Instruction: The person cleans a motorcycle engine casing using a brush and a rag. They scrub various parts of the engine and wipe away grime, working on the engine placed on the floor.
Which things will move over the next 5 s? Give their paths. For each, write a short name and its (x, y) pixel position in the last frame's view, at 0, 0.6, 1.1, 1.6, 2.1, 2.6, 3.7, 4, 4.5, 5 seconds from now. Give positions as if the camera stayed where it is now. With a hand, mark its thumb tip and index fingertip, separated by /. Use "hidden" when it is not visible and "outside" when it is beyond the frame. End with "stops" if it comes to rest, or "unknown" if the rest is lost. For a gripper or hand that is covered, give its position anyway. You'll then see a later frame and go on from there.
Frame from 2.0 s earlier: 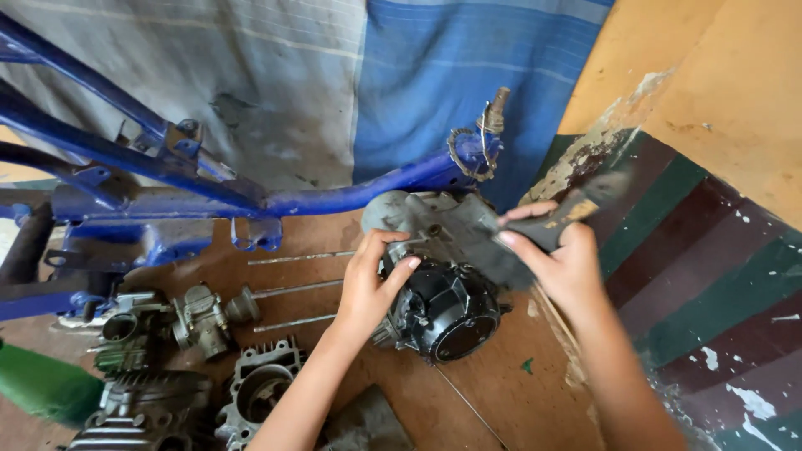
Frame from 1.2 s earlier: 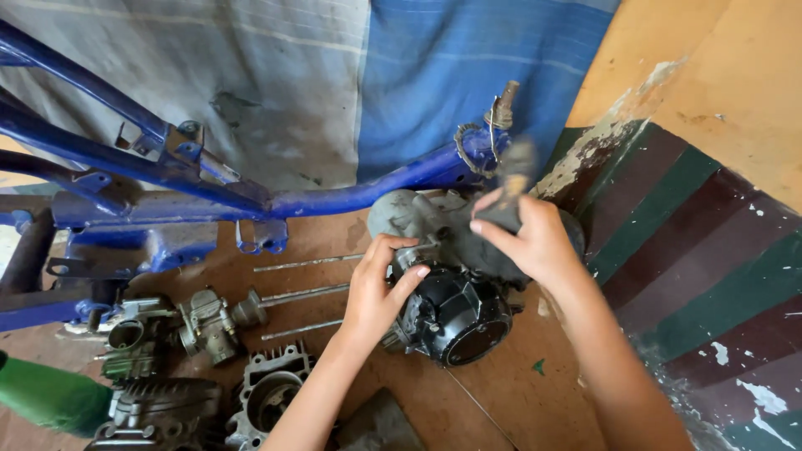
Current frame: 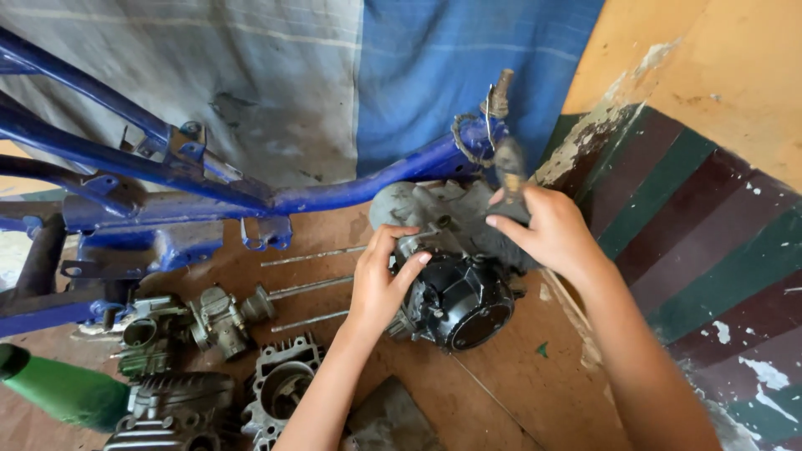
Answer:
dark-handled paintbrush: (508, 204) (494, 233) (495, 240) (497, 220) (474, 252) (380, 276) (341, 301) (331, 309) (355, 316) (362, 320)
left hand: (430, 256)/(416, 232) (432, 258)/(418, 235) (414, 246)/(419, 236) (402, 241)/(418, 235) (416, 273)/(418, 252) (421, 300)/(413, 273) (390, 300)/(370, 289) (385, 283)/(368, 271) (396, 304)/(382, 280) (412, 303)/(401, 290)
right hand: (493, 223)/(500, 200) (461, 250)/(464, 233) (457, 258)/(460, 239) (462, 247)/(464, 227) (444, 271)/(446, 257) (451, 219)/(447, 200) stops

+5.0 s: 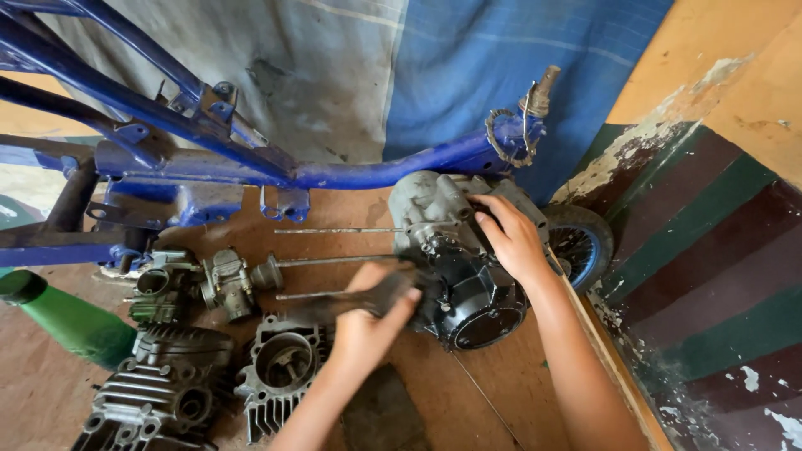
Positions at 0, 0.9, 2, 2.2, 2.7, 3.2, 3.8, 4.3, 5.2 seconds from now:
dark-handled paintbrush: (370, 298) (351, 285) (376, 292) (372, 293) (383, 315) (406, 361) (459, 347) (479, 305) (498, 271)
left hand: (421, 289)/(413, 274) (392, 291)/(383, 274) (406, 308)/(395, 289) (399, 307)/(381, 291) (409, 328)/(405, 302) (425, 350)/(436, 318) (433, 347)/(464, 308) (480, 322)/(488, 293) (495, 295)/(489, 270)

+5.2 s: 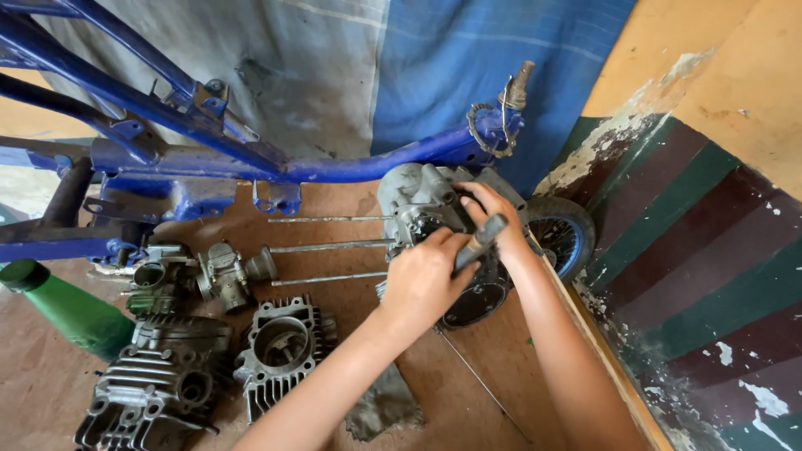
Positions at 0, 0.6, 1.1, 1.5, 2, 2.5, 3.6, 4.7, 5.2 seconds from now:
dark-handled paintbrush: (471, 251) (484, 221) (521, 254) (541, 261) (544, 267) (551, 262) (458, 367) (538, 256) (545, 250)
left hand: (469, 273)/(463, 250) (448, 248)/(440, 220) (436, 252)/(362, 203) (428, 255)/(383, 213) (417, 259)/(381, 216) (417, 263)/(385, 223) (426, 250)/(388, 216) (435, 258)/(391, 217) (438, 264)/(394, 218)
right hand: (463, 199)/(458, 184) (461, 245)/(488, 215) (499, 267)/(518, 232) (511, 276)/(525, 254) (515, 271)/(520, 252) (530, 269)/(531, 247) (445, 369)/(429, 354) (516, 262)/(517, 240) (535, 259)/(536, 238)

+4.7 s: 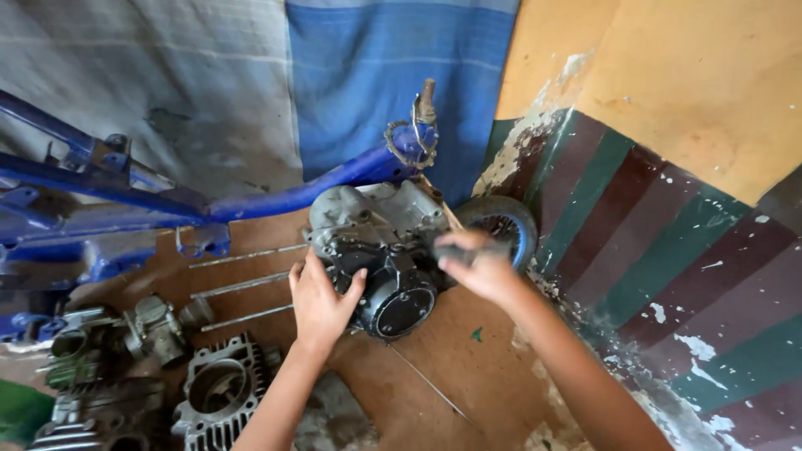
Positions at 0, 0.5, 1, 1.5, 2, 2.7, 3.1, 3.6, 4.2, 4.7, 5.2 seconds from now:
dark-handled paintbrush: (461, 254) (468, 248) (468, 177) (475, 244) (467, 274) (515, 263) (491, 278) (504, 272) (505, 266) (486, 296) (465, 284)
left hand: (367, 274)/(318, 242) (370, 278)/(321, 242) (372, 276)/(321, 240) (370, 275)/(319, 239) (367, 278)/(318, 241) (368, 279)/(319, 242) (368, 279)/(321, 243) (368, 278)/(321, 242) (367, 279)/(319, 242) (365, 279)/(318, 243) (350, 279)/(324, 258)
right hand: (444, 264)/(440, 243) (461, 258)/(459, 239) (447, 190)/(447, 171) (469, 259)/(470, 242) (453, 282)/(456, 266) (492, 262)/(502, 248) (469, 281)/(470, 274) (483, 272)/(490, 261) (488, 263)/(492, 251) (470, 295)/(474, 290) (441, 291)/(453, 270)

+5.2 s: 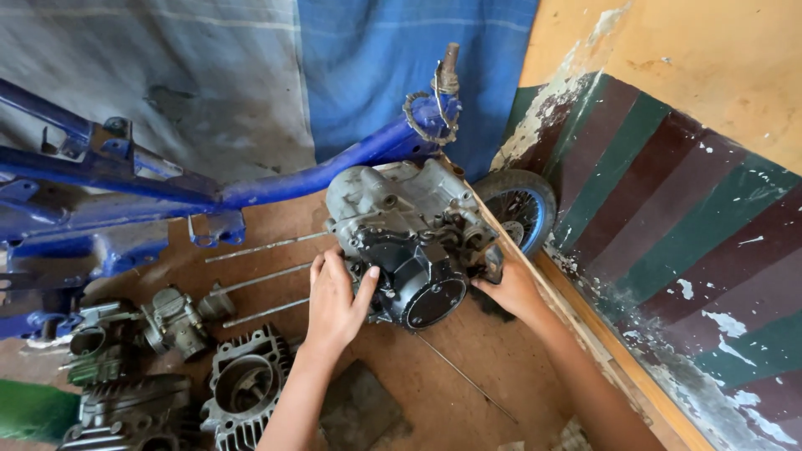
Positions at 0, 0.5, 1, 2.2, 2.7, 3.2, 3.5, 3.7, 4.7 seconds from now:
dark-handled paintbrush: (493, 272) (493, 274) (490, 278) (518, 265) (517, 259) (515, 261) (506, 255) (511, 259) (501, 262)
left hand: (376, 273)/(347, 250) (378, 276)/(352, 263) (364, 310)/(361, 296) (388, 315)/(370, 319) (388, 301)/(372, 323) (388, 297)/(370, 321) (382, 294)/(370, 324) (385, 295)/(368, 321) (387, 296)/(363, 309)
right hand: (467, 280)/(479, 256) (473, 286)/(477, 265) (468, 284)/(479, 263) (513, 243)/(504, 241) (499, 249)/(499, 242) (493, 254)/(487, 249) (483, 253)/(479, 240) (493, 267)/(491, 255) (482, 264)/(479, 264)

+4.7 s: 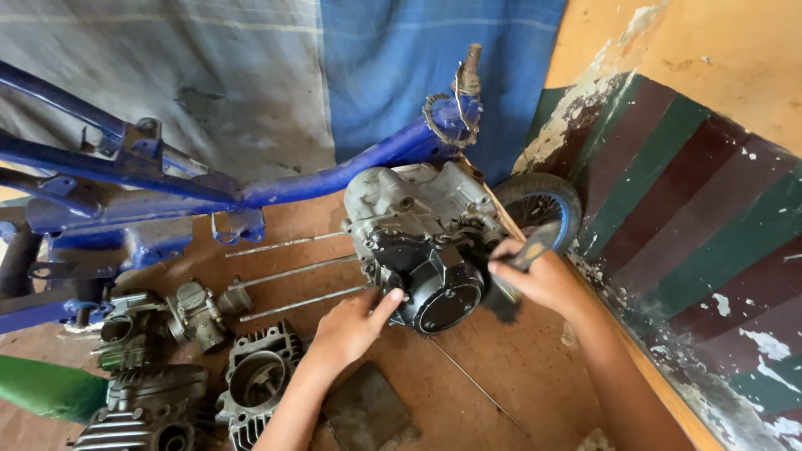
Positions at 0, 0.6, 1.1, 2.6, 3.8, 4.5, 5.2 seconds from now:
dark-handled paintbrush: (516, 263) (538, 246) (524, 245) (465, 245) (395, 398) (415, 371) (427, 354)
left hand: (398, 292)/(375, 305) (387, 292)/(379, 314) (395, 294)/(389, 311) (412, 297)/(409, 316) (352, 340)/(346, 345) (353, 341)/(345, 340) (360, 333)/(342, 318)
right hand: (496, 265)/(493, 265) (511, 239)/(508, 228) (486, 237)/(479, 225) (437, 248)/(437, 231) (395, 400)/(377, 383) (415, 384)/(392, 382) (424, 357)/(417, 347)

